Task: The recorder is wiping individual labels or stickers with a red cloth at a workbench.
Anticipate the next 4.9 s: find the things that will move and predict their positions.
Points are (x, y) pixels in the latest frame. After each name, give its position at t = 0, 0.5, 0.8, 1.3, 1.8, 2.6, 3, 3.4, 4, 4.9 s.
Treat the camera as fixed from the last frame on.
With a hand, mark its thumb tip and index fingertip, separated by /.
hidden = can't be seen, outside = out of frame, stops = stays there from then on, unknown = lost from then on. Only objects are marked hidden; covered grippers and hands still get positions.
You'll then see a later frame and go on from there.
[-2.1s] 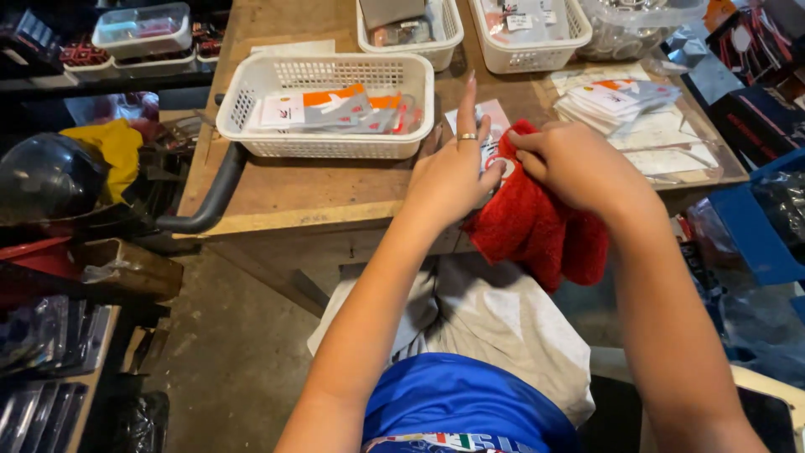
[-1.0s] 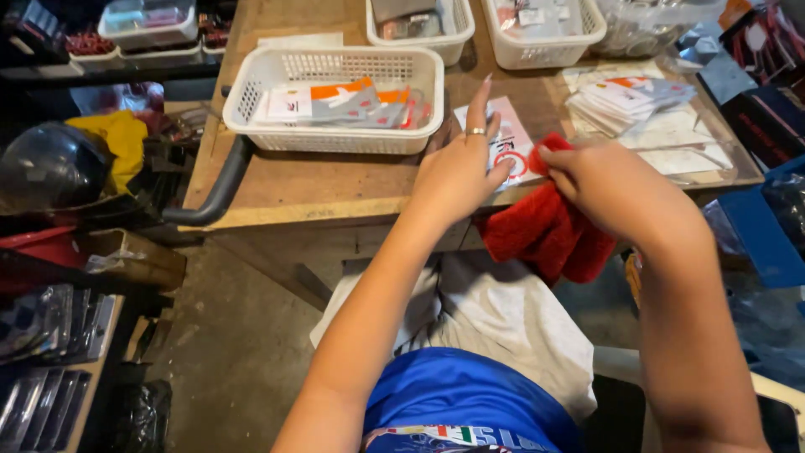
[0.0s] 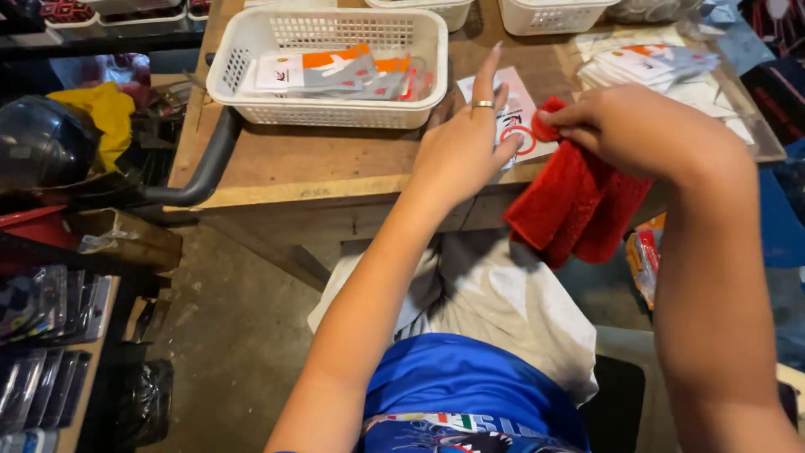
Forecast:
red cloth: (576, 199) (569, 204) (571, 203) (569, 207) (577, 200) (571, 208) (553, 181) (556, 210) (542, 211) (552, 217)
left hand: (515, 141)/(493, 53) (516, 140)/(491, 49) (517, 139)/(489, 50) (509, 142)/(486, 50) (509, 144)/(487, 51) (511, 144)/(483, 51) (508, 141)/(483, 50) (514, 142)/(486, 84) (515, 147)/(472, 49) (513, 146)/(476, 49)
right hand: (583, 139)/(552, 131) (579, 143)/(541, 124) (569, 138)/(534, 127) (603, 152)/(550, 144) (598, 146)/(551, 144) (596, 156)/(546, 145) (509, 87)/(502, 66) (552, 151)/(530, 126) (548, 160)/(537, 131) (572, 165)/(545, 136)

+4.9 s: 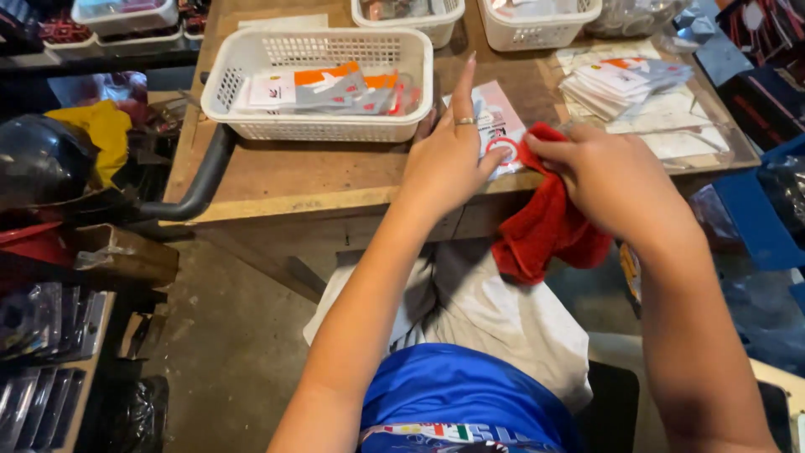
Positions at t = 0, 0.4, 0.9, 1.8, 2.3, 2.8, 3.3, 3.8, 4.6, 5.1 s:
red cloth: (543, 224) (538, 205) (541, 200) (533, 216) (543, 230) (587, 217) (569, 200) (549, 211) (541, 215) (520, 211)
orange and grey label packet: (497, 126) (486, 117) (489, 112) (496, 129) (493, 120) (493, 114) (538, 92) (504, 123) (495, 136) (498, 129)
left hand: (503, 156)/(462, 66) (504, 150)/(463, 64) (506, 150)/(463, 64) (498, 156)/(463, 64) (488, 153)/(506, 139) (517, 157)/(522, 116) (510, 182)/(511, 161) (505, 160)/(513, 123) (484, 150)/(493, 85) (480, 148)/(498, 86)
right hand: (560, 172)/(533, 145) (513, 130)/(500, 114) (519, 134)/(511, 114) (554, 159)/(552, 141) (577, 193)/(569, 170) (671, 167)/(673, 140) (521, 115)/(497, 102) (524, 142)/(531, 99) (515, 114)/(498, 88) (519, 164)/(529, 115)

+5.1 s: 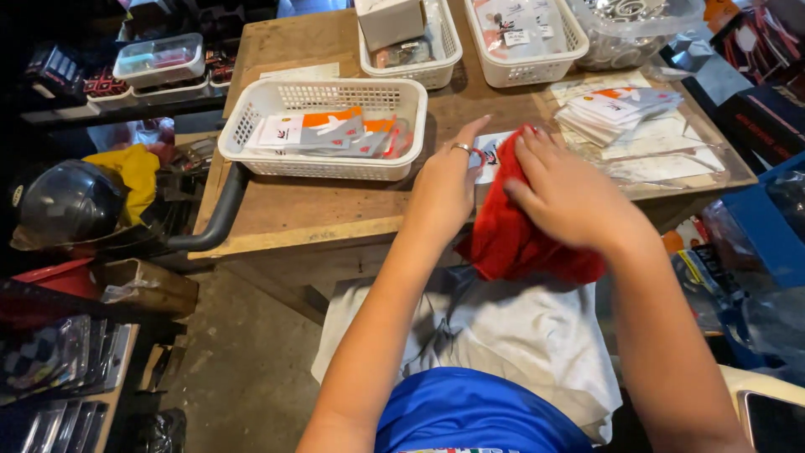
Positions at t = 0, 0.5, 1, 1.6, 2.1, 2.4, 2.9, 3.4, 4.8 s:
red cloth: (516, 229) (506, 226) (518, 222) (576, 164) (506, 238) (529, 250) (624, 260) (599, 202) (525, 259)
orange and grey label packet: (491, 154) (497, 157) (501, 148) (499, 145) (508, 142) (519, 150) (509, 159) hidden (488, 168)
left hand: (475, 172)/(488, 116) (475, 172)/(478, 113) (476, 168)/(482, 115) (487, 178)/(453, 92) (497, 196)/(476, 120) (505, 232)/(519, 162) (480, 151)/(468, 111) (482, 177)/(484, 145) (482, 170)/(475, 123)
right hand: (511, 185)/(519, 140) (514, 209)/(530, 151) (539, 172)/(533, 140) (648, 88)/(632, 69) (517, 209)/(509, 176) (559, 229)/(539, 197) (733, 235)/(718, 207) (490, 177)/(495, 143) (516, 202)/(519, 156)

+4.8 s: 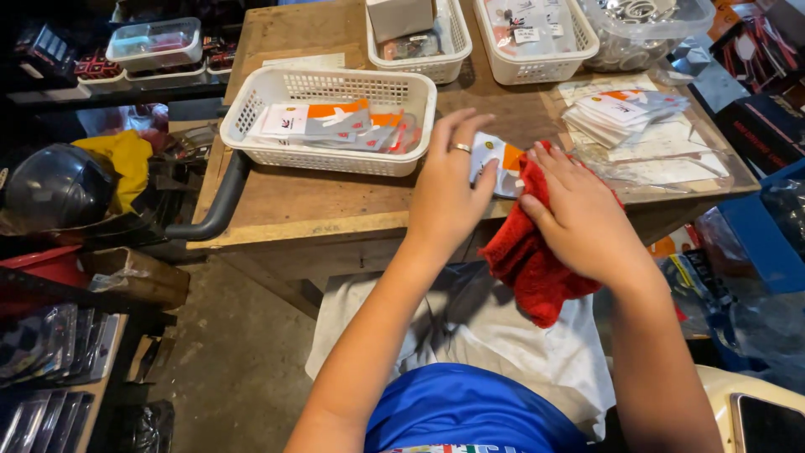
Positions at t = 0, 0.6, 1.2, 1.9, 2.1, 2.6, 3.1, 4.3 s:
red cloth: (531, 258) (605, 185) (556, 235) (539, 250) (582, 252) (687, 274) (587, 268) (605, 282)
orange and grey label packet: (499, 164) (522, 167) (516, 163) (510, 159) (528, 170) (555, 187) (650, 98) (689, 76)
left hand: (493, 165)/(490, 117) (502, 174)/(490, 151) (490, 169)/(480, 116) (493, 173)/(458, 108) (510, 177)/(498, 151) (525, 225)/(547, 184) (628, 60)/(637, 51) (687, 99)/(642, 112)
right hand: (525, 200)/(529, 154) (692, 133)/(659, 120) (499, 149)/(510, 118) (517, 234)/(521, 169) (604, 238)/(603, 197) outside/(793, 217) (569, 266)/(584, 248) (533, 281)/(534, 249)

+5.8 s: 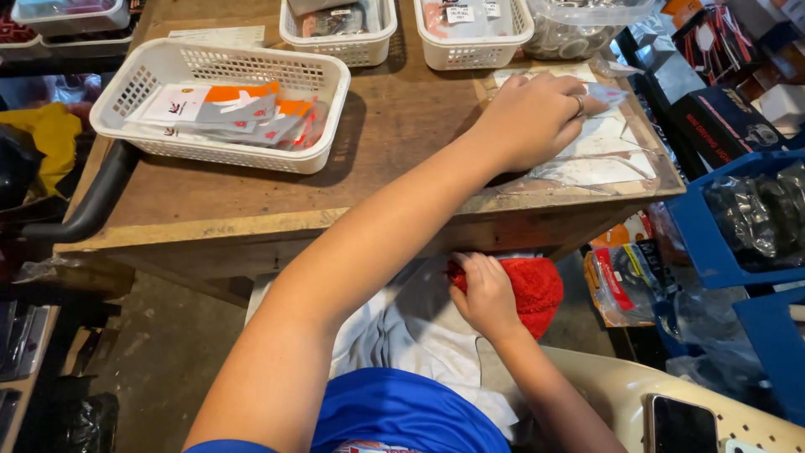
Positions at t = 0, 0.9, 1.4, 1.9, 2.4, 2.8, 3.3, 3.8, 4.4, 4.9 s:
red cloth: (528, 292) (529, 295) (529, 293) (524, 302) (524, 298) (494, 282) (528, 218) (481, 221) (496, 266) (477, 250)
orange and grey label packet: (601, 96) (578, 103) (576, 97) (533, 108) stops
orange and grey label packet: (214, 104) (214, 104) (214, 104) (214, 104) (252, 125) (252, 117) (254, 111) (338, 65) (406, 140) (366, 131)
left hand: (576, 119)/(599, 105) (521, 153)/(572, 81) (523, 147)/(559, 101) (434, 76)/outside (231, 133)/(226, 128) (213, 129)/(225, 89) (233, 138)/(232, 82) (304, 54)/outside (339, 125)/(344, 86) (379, 169)/(388, 142)
right hand: (453, 285)/(456, 254) (448, 280)/(455, 257) (448, 279)/(454, 257) (443, 287)/(452, 263) (454, 293)/(466, 258) (473, 278)/(486, 255) (575, 170)/(593, 157) (419, 191)/(428, 135) (541, 195)/(533, 161) (406, 161)/(402, 137)

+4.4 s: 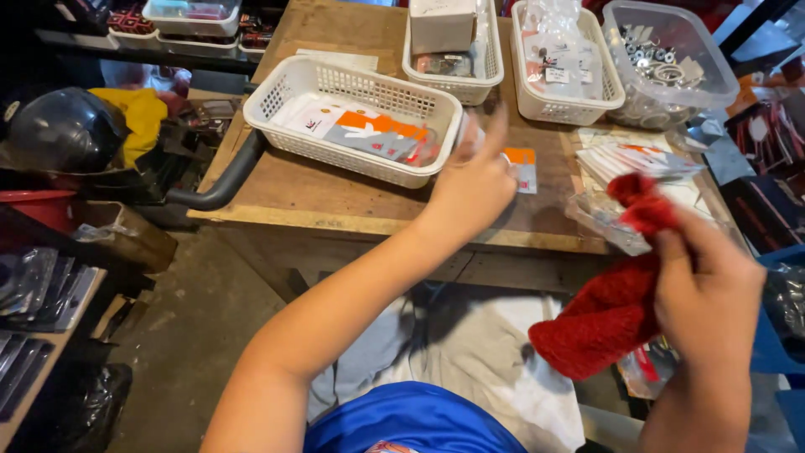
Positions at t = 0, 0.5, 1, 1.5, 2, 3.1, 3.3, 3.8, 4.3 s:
red cloth: (610, 296) (579, 280) (553, 278) (546, 277) (555, 276) (529, 286) (549, 269) (533, 283) (517, 286)
orange and grey label packet: (513, 169) (482, 155) (493, 165) (500, 158) (511, 177) (504, 167) (497, 168) (472, 147) (510, 172)
left hand: (461, 146)/(473, 113) (494, 190)/(507, 168) (485, 182)/(508, 146) (492, 183)/(528, 149) (499, 181)/(512, 145) (491, 183)/(501, 150) stops
right hand: (670, 238)/(666, 206) (523, 188)/(520, 165) (548, 187)/(524, 162) (540, 182)/(534, 163) (539, 174)/(531, 155) (521, 208)/(520, 184) (523, 163)/(519, 137) (513, 193)/(516, 170) (521, 209)/(526, 188)

